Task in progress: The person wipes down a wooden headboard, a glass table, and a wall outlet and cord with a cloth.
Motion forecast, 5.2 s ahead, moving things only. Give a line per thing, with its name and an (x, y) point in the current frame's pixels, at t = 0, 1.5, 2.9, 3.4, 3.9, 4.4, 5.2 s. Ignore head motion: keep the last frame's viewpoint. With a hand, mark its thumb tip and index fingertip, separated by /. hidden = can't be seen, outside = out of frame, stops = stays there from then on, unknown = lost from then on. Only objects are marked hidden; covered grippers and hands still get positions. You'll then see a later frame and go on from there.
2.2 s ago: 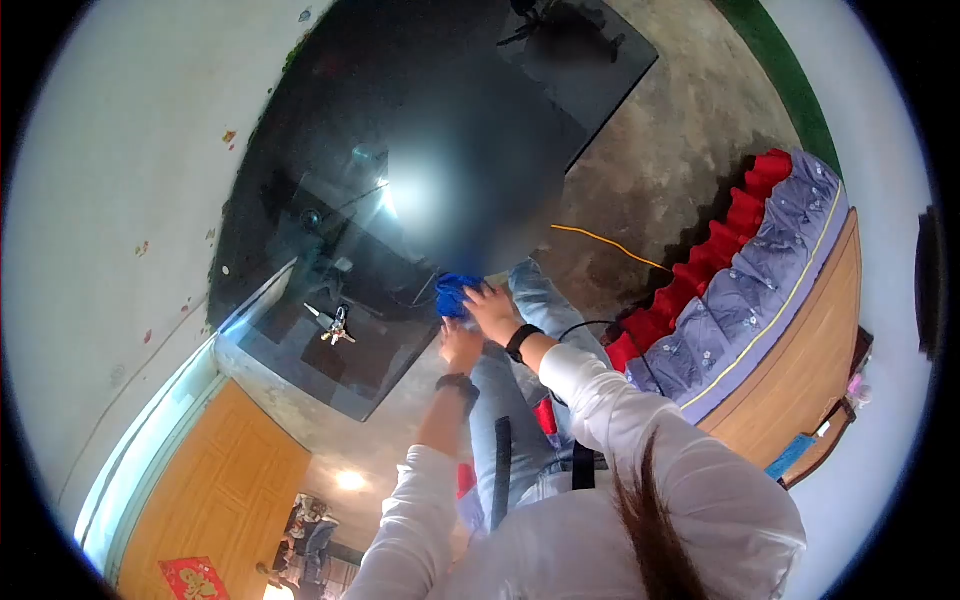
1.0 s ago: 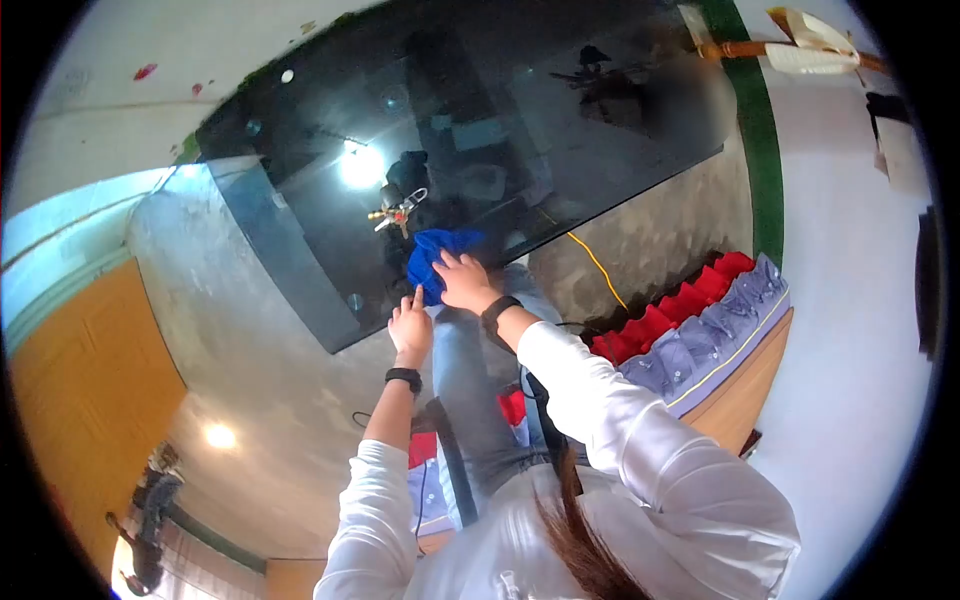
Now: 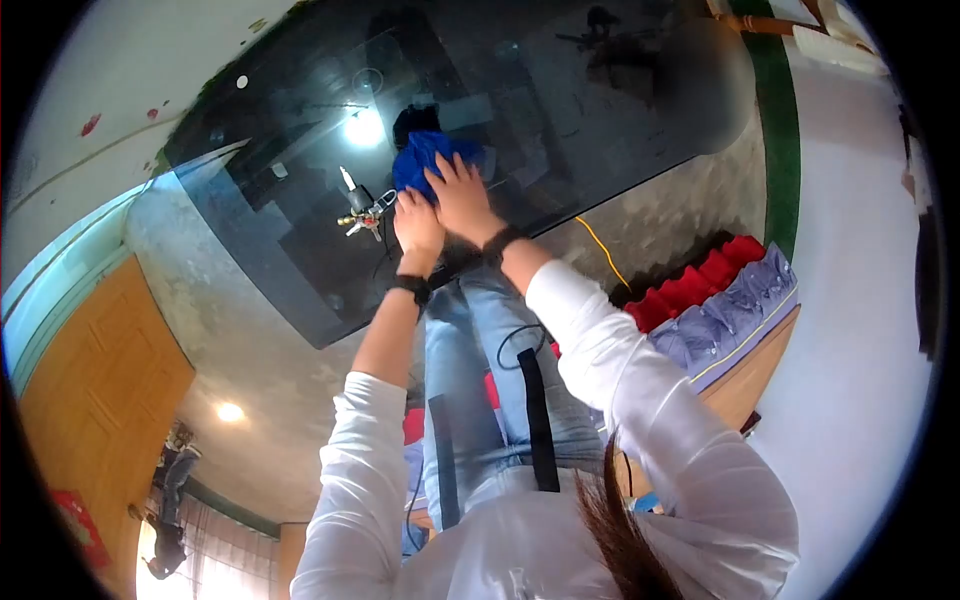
blue cloth: (430, 162) (440, 265) (421, 322) (282, 381) (294, 345) (334, 342) (217, 250)
left hand: (433, 204)/(409, 187) (434, 301)/(426, 290) (418, 319)/(422, 313) (299, 384)/(290, 368) (315, 350)/(313, 340) (329, 348)/(337, 346) (207, 225)/(216, 218)
right hand: (432, 196)/(427, 168) (447, 267)/(443, 258) (405, 315)/(407, 297) (285, 375)/(287, 368) (295, 336)/(300, 326) (332, 309)/(339, 305) (203, 175)/(207, 165)

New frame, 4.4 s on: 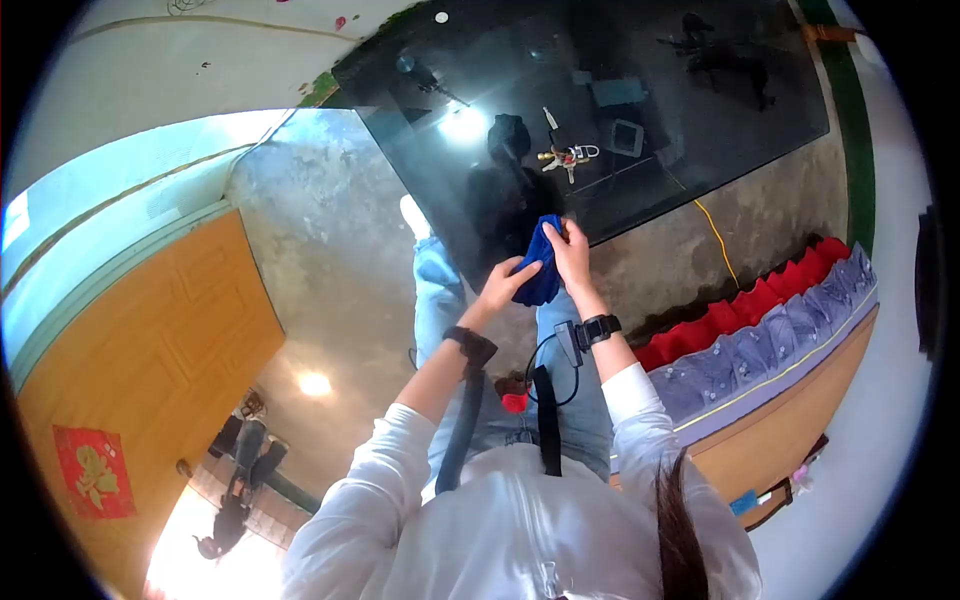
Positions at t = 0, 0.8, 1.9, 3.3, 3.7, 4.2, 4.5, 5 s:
blue cloth: (540, 261) (401, 164) (404, 165) (465, 177) (467, 186) (485, 167) (490, 188) (497, 207)
left hand: (537, 265)/(538, 269) (400, 133)/(401, 134) (405, 180)/(393, 161) (472, 188)/(464, 175) (469, 207)/(461, 197) (485, 176)/(476, 164) (489, 204)/(483, 192) (493, 219)/(485, 207)
right hand: (546, 224)/(549, 225) (393, 90)/(399, 82) (402, 120)/(404, 118) (470, 129)/(471, 124) (472, 143)/(477, 139) (501, 115)/(511, 112) (505, 146)/(510, 141) (515, 171)/(523, 165)

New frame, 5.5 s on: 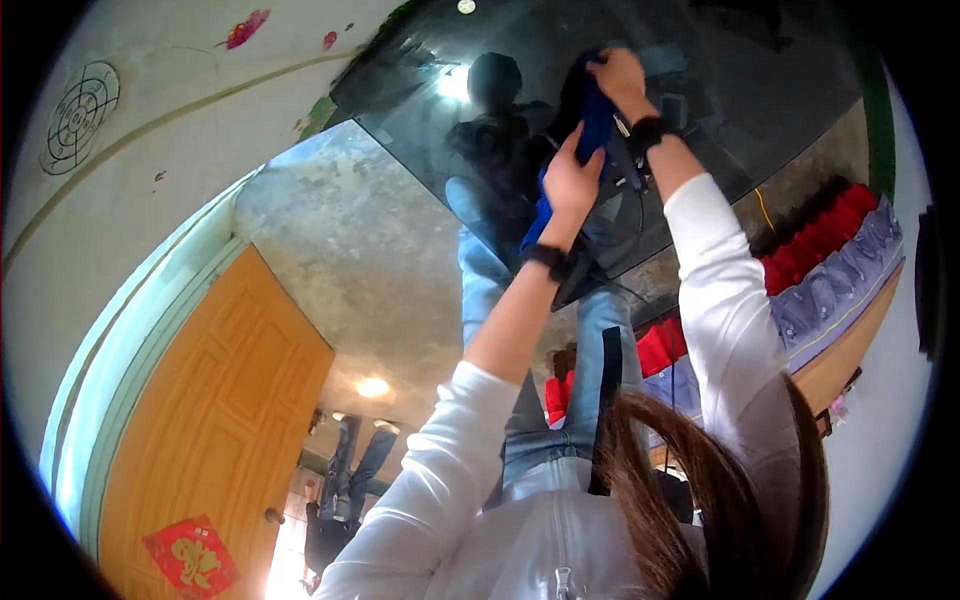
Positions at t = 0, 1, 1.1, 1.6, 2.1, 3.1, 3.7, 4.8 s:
blue cloth: (591, 132) (595, 120) (598, 109) (572, 148) (583, 164) (557, 273) (574, 217) (554, 212)
left hand: (599, 153)/(579, 129) (601, 147)/(578, 116) (603, 135)/(579, 104) (564, 173)/(550, 143) (583, 191)/(565, 168) (554, 287)/(546, 268) (570, 232)/(555, 210) (546, 231)/(537, 216)
right hand: (589, 63)/(597, 57) (597, 58)/(605, 50) (607, 51)/(617, 44) (588, 91)/(595, 81) (584, 104)/(587, 93) (580, 253)/(586, 245) (601, 171)/(607, 166) (551, 163)/(558, 150)

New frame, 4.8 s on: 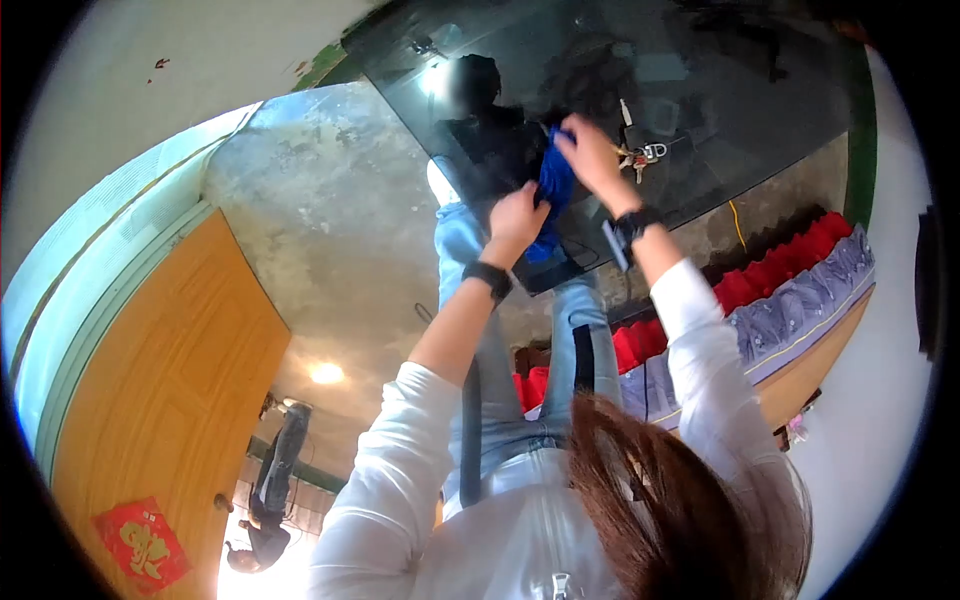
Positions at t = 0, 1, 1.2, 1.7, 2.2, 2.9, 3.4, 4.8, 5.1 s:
blue cloth: (554, 186) (527, 185) (529, 211) (492, 177) (462, 90) (562, 194) (586, 237) (453, 484) (348, 526)
left hand: (544, 204)/(535, 189) (535, 202)/(539, 185) (546, 241)/(552, 228) (485, 232)/(498, 205) (476, 145)/(482, 101) (569, 246)/(584, 211) (599, 276)/(605, 261) (418, 467)/(412, 455) (329, 524)/(323, 517)
right hand: (557, 137)/(564, 127) (591, 208)/(600, 192) (592, 237)/(601, 219) (507, 217)/(512, 177) (495, 108)/(487, 67) (619, 223)/(617, 202) (629, 245)/(638, 240) (461, 513)/(473, 502) (360, 534)/(364, 522)

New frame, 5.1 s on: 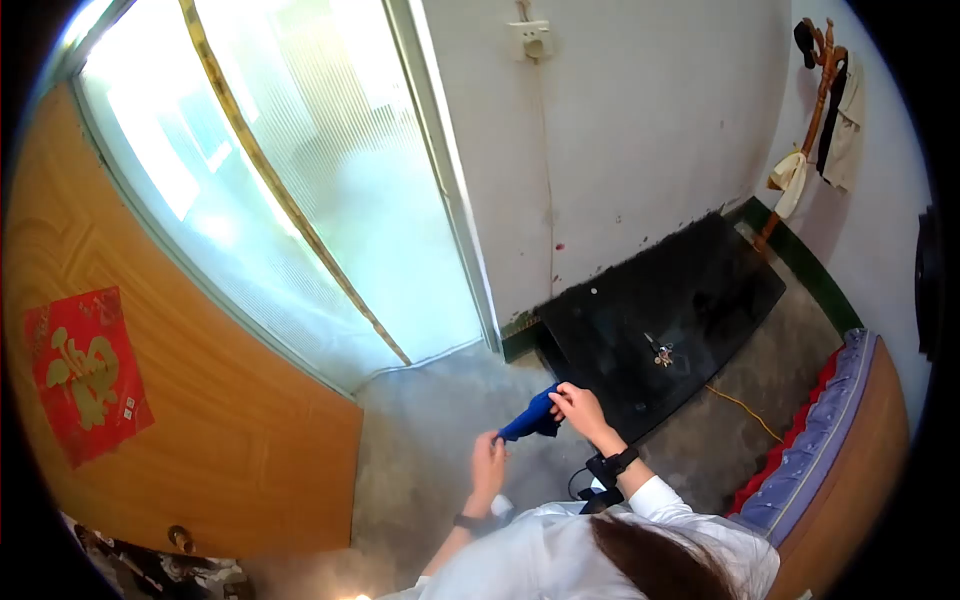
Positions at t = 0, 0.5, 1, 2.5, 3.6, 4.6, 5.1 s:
blue cloth: (534, 415) (499, 338) (548, 155) (539, 89) (547, 120) (541, 101) (550, 178)
left hand: (501, 440)/(499, 434) (478, 339)/(476, 329) (509, 159)/(512, 148) (542, 103)/(528, 92) (549, 140)/(540, 129) (545, 119)/(538, 109) (554, 198)/(548, 187)
right hand: (553, 396)/(554, 399) (539, 319)/(539, 322) (577, 154)/(581, 156) (543, 79)/(542, 72) (547, 109)/(547, 108) (541, 91)/(543, 94) (550, 165)/(550, 163)

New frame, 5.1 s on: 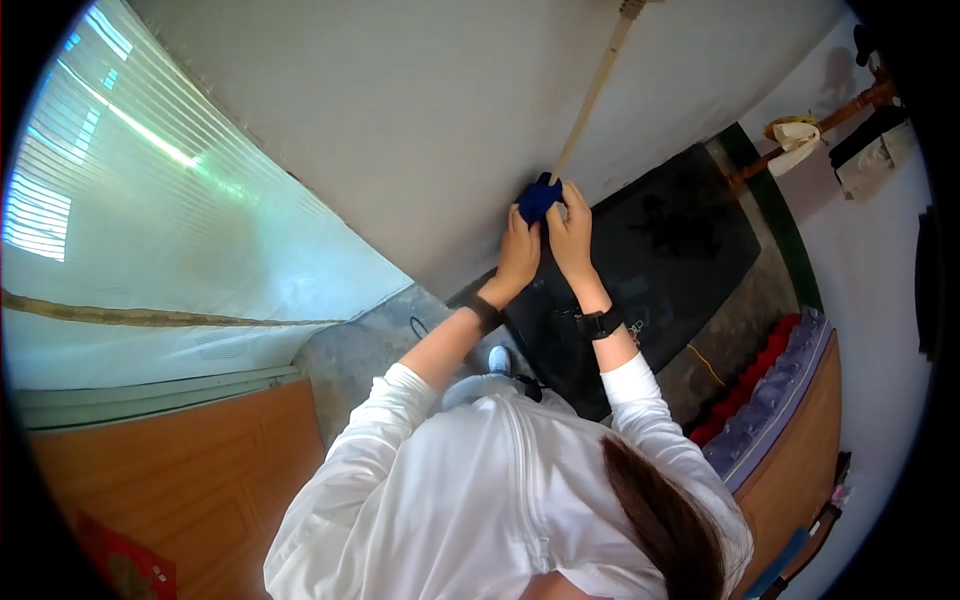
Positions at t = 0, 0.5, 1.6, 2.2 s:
blue cloth: (538, 198) (568, 134) (554, 168) (570, 186)
left hand: (539, 219)/(529, 194) (562, 164)/(556, 131) (549, 201)/(540, 183) (547, 199)/(550, 173)
right hand: (550, 197)/(549, 188) (577, 130)/(581, 138) (561, 156)/(572, 168) (578, 184)/(581, 177)

